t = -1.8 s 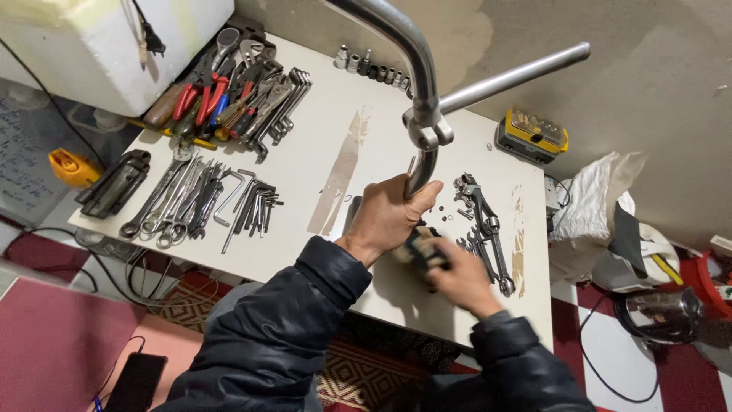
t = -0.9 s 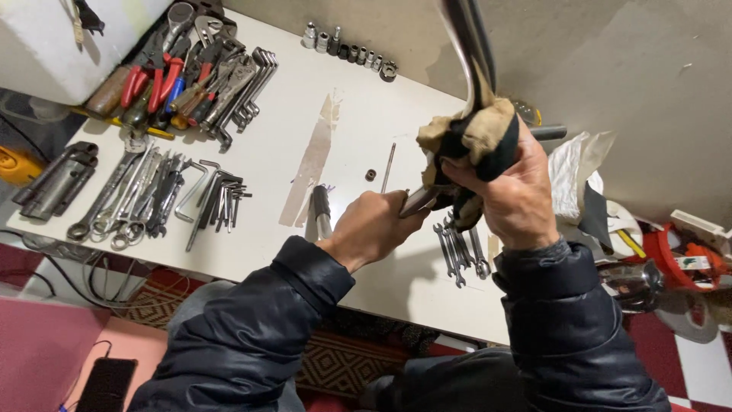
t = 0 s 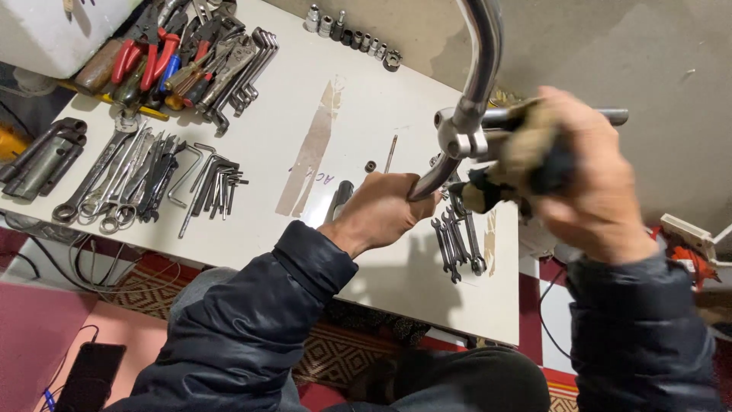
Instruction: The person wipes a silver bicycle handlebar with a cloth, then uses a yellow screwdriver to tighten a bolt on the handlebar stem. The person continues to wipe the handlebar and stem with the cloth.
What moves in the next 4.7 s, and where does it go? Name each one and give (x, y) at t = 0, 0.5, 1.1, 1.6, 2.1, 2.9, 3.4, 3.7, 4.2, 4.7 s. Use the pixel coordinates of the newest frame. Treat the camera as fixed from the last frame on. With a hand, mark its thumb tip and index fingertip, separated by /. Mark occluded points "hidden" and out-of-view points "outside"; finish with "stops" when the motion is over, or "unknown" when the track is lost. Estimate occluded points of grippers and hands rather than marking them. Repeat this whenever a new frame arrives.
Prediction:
silver bicycle handlebar with stem: (461, 133) (456, 145) (468, 171) (451, 147) (492, 117) (455, 157) (457, 162) (458, 169) (428, 171) (440, 156)
black and tan cloth: (520, 158) (591, 136) (523, 163) (503, 144) (523, 152) (469, 218) (478, 247) (477, 255) (441, 266) (461, 254)
left hand: (438, 200)/(420, 219) (426, 212)/(403, 228) (426, 229)/(412, 242) (417, 209)/(403, 219) (349, 190)/(340, 165) (256, 177)/(239, 221) (263, 163)/(246, 215) (277, 166)/(256, 202) (229, 130)/(197, 160) (225, 138)/(202, 164)
right hand: (509, 156)/(520, 110) (649, 101)/(689, 79) (513, 171)/(512, 135) (486, 160)/(510, 116) (506, 169)/(514, 138) (442, 223)/(451, 207) (466, 259)/(476, 215) (451, 278)/(464, 239) (424, 291)/(423, 262) (443, 273)/(437, 246)

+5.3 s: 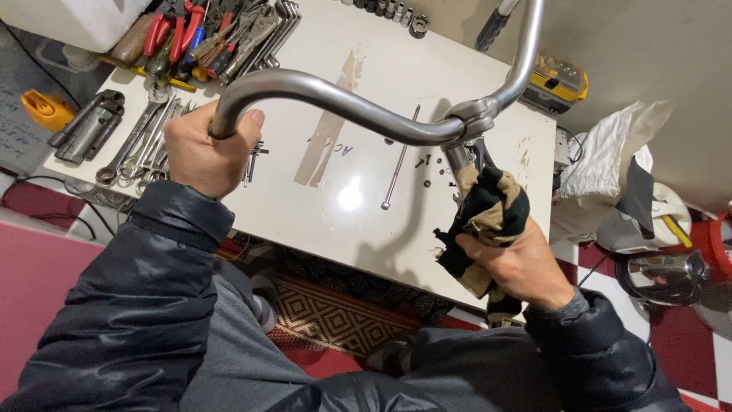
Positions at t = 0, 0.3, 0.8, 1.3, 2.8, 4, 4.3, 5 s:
silver bicycle handlebar with stem: (471, 119) (469, 117) (472, 119) (476, 119) (434, 135) (411, 127) (405, 128) (399, 132)
black and tan cloth: (487, 223) (486, 220) (488, 220) (490, 217) (443, 224) (669, 169) (604, 263) (550, 280)
left hand: (255, 109)/(240, 143) (249, 103)/(237, 130) (260, 102)/(250, 130) (267, 106)/(257, 135) (412, 99)/(453, 104) (419, 93)/(437, 128) (417, 96)/(437, 134) (398, 108)/(393, 153)
right hand: (462, 242)/(458, 217) (463, 241)/(459, 218) (464, 238)/(466, 221) (469, 235)/(470, 223) (415, 233)/(427, 212) (638, 183)/(671, 132) (602, 277)/(590, 249) (532, 271)/(540, 253)

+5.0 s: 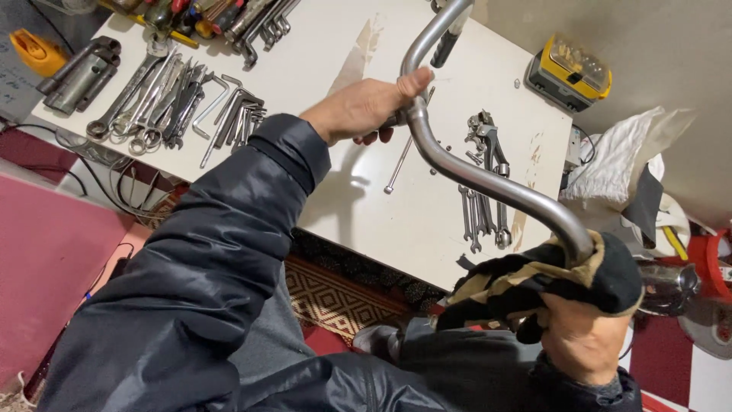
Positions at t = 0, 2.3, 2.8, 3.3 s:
silver bicycle handlebar with stem: (414, 105) (394, 104) (405, 100) (408, 101)
left hand: (416, 77)/(404, 129) (410, 135)/(380, 135) (419, 131)/(384, 129) (425, 130)/(386, 130)

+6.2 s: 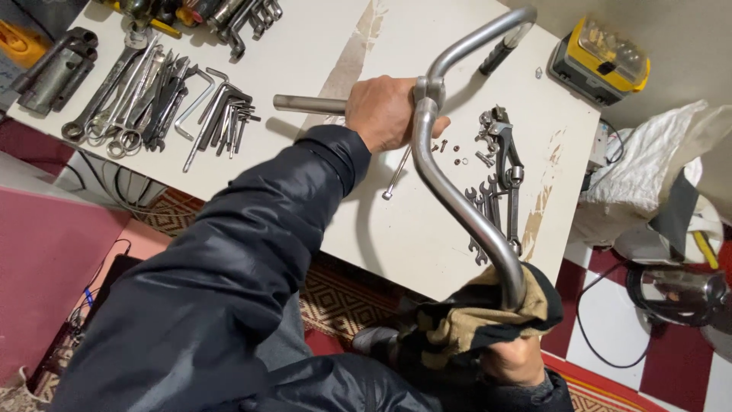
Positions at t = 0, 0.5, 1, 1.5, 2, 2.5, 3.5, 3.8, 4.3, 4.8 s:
silver bicycle handlebar with stem: (429, 93) (431, 88) (446, 95) (418, 124) (424, 130) (430, 130) (441, 104) (434, 103) (435, 95) (453, 55)
black and tan cloth: hidden (483, 314) (526, 294) (496, 301) (502, 305) (496, 307) (472, 334) (476, 329) (490, 318) (483, 287)
left hand: (451, 120)/(422, 110) (449, 122)/(414, 113) (453, 141)/(442, 121) (455, 103)/(419, 141) (457, 108)/(428, 145) (462, 117)/(430, 151) (461, 66)/(451, 121) (463, 71)/(441, 127) (450, 69)/(431, 101) (461, 104)/(452, 131)

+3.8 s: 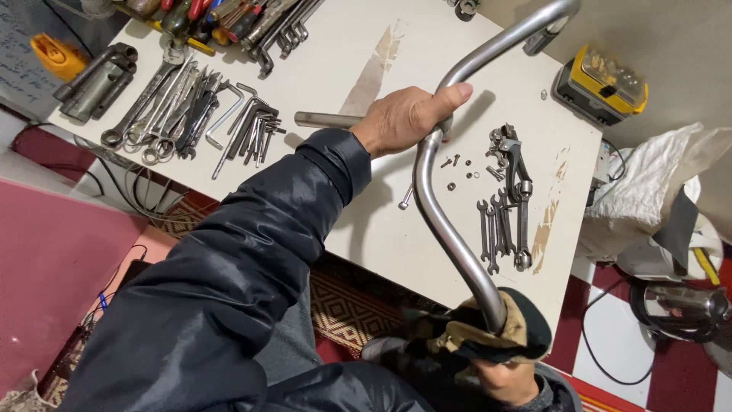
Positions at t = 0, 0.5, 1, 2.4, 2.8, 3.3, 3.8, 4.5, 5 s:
silver bicycle handlebar with stem: (437, 121) (438, 113) (453, 79) (435, 65) (433, 89) (434, 109) (435, 111) (446, 94) (461, 90)
black and tan cloth: (480, 334) (493, 321) (486, 293) (538, 123) (500, 79) (492, 91) (498, 91) (523, 93) (541, 113)
left hand: (463, 93)/(443, 143) (452, 91)/(434, 119) (463, 121)/(453, 146) (441, 126)/(441, 120) (457, 144)/(461, 147) (457, 158)/(458, 173) (461, 156)/(459, 172) (457, 158)/(454, 162) (458, 159)/(460, 157)
right hand: (460, 339)/(470, 301) (469, 321)/(489, 283) (474, 299)/(476, 287) (519, 146)/(535, 109) (474, 111)/(497, 50) (475, 82)/(505, 43) (491, 89)/(493, 64) (531, 82)/(534, 45) (545, 98)/(553, 81)

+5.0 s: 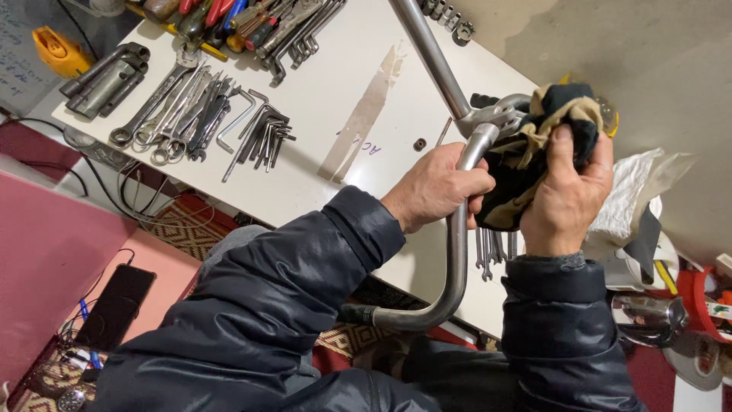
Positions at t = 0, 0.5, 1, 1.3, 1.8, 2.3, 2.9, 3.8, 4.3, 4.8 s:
silver bicycle handlebar with stem: (488, 121) (486, 119) (495, 113) (500, 119) (487, 115) (455, 112) (467, 140) (482, 150) stops
black and tan cloth: (543, 143) (464, 223) (474, 232) stops
left hand: (483, 183)/(484, 181) (496, 173)/(493, 176) (508, 169)/(510, 174) (507, 172)/(511, 176) (502, 162)/(503, 172) (478, 152)/(472, 166) (442, 153)/(424, 142) (437, 181)/(431, 170) stops
right hand: (561, 133)/(568, 119) (483, 204)/(508, 171) (481, 256)/(470, 226) (488, 250)/(491, 223) (478, 241)/(480, 214) (491, 227)/(491, 199) (535, 239)/(531, 213) (560, 225)/(563, 201) (561, 208)/(564, 188) (578, 214)/(598, 186)

